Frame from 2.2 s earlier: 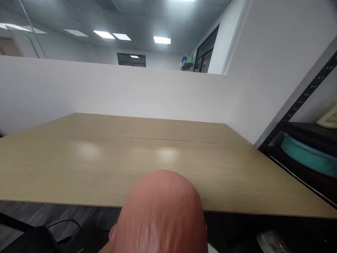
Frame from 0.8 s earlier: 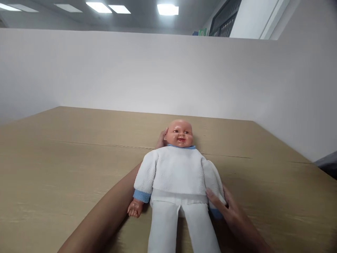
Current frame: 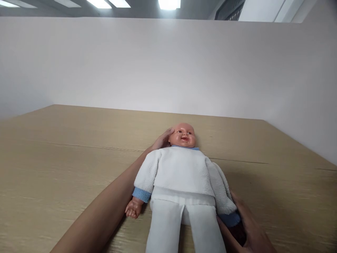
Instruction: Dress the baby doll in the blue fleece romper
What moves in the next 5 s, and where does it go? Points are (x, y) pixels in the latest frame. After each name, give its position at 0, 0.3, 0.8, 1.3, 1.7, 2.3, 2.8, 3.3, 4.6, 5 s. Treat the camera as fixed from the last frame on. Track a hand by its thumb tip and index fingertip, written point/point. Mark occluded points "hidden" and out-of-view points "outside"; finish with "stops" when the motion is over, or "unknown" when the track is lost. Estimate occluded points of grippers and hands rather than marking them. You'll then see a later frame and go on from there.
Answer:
baby doll: (183, 188) (183, 188) (182, 181) (180, 171) (180, 141) stops
left hand: (175, 130)/(181, 127) (175, 129)/(182, 130) (174, 129)/(183, 132) (154, 137)/(162, 136) (130, 178)/(136, 167) unknown
right hand: (217, 218)/(220, 189) (213, 227)/(219, 188) (210, 212)/(219, 185) (216, 212)/(225, 182) outside outside unknown

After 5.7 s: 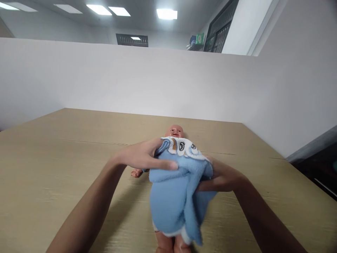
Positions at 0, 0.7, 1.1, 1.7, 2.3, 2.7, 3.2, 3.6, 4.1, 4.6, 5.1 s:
blue fleece romper: (180, 187) (186, 182) (191, 191) (194, 230) (173, 237) (173, 212) (168, 223) (171, 227) (172, 200) (175, 207) (183, 212)
left hand: (174, 170)/(174, 159) (164, 176)/(159, 173) (162, 203)/(170, 184) (177, 236)/(184, 210) (168, 250)/(167, 219) (164, 210)/(166, 197) (158, 235)/(159, 209) (156, 238)/(159, 219) (157, 205)/(159, 192) (154, 214)/(159, 197) (191, 200)/(192, 189)
right hand: (191, 191)/(179, 175) (190, 193)/(175, 175) (205, 198)/(183, 171) (203, 243)/(183, 198) (184, 252)/(178, 239) (178, 214)/(177, 208) (176, 229)/(175, 218) (177, 233)/(170, 214) (177, 210)/(175, 202) (193, 209)/(185, 189) (199, 204)/(190, 178)

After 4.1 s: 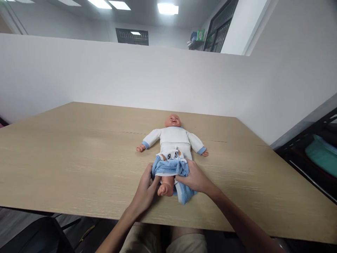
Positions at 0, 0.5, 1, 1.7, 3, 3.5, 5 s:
blue fleece romper: (173, 169) (175, 173) (181, 175) (186, 175) (186, 173) (185, 171) (190, 190)
left hand: (161, 170)/(162, 164) (160, 175)/(162, 167) (187, 164)/(188, 160) (182, 172)/(182, 169) (182, 175)/(188, 174) (184, 170)/(188, 170) (187, 192)/(187, 171)
right hand: (177, 175)/(175, 170) (188, 173)/(182, 162) (193, 170)/(187, 155) (195, 166)/(185, 165) (210, 187)/(187, 180) (197, 182)/(196, 178) (198, 199)/(197, 185)

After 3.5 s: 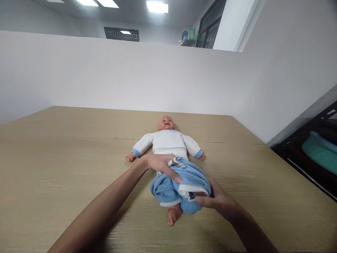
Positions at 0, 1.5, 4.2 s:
blue fleece romper: (181, 184) (188, 203) (168, 172)
left hand: (179, 185)/(185, 182) (185, 208)/(183, 182) (151, 152)/(155, 152)
right hand: (196, 199)/(193, 191) (197, 214)/(196, 195) (185, 151)/(181, 149)

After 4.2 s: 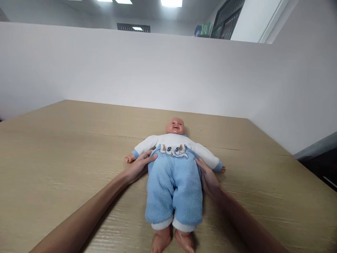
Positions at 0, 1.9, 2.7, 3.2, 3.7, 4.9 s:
left hand: (157, 155)/(161, 155) (153, 156)/(154, 157) (153, 154)/(156, 154) (155, 152)/(157, 154) (153, 154)/(155, 154) (152, 150)/(152, 154)
right hand: (195, 157)/(191, 154) (192, 160)/(187, 154) (192, 162)/(194, 167) (194, 156)/(191, 152) (194, 164)/(193, 164) unknown

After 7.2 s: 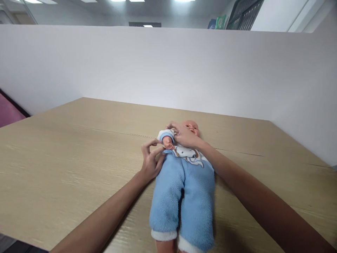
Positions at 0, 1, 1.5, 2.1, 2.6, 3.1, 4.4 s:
right hand: (176, 138)/(164, 130) (183, 142)/(185, 143) (188, 144)/(190, 143) (188, 143)/(189, 142) (187, 144)/(191, 148) (222, 172)/(225, 162) (212, 158)/(216, 150)

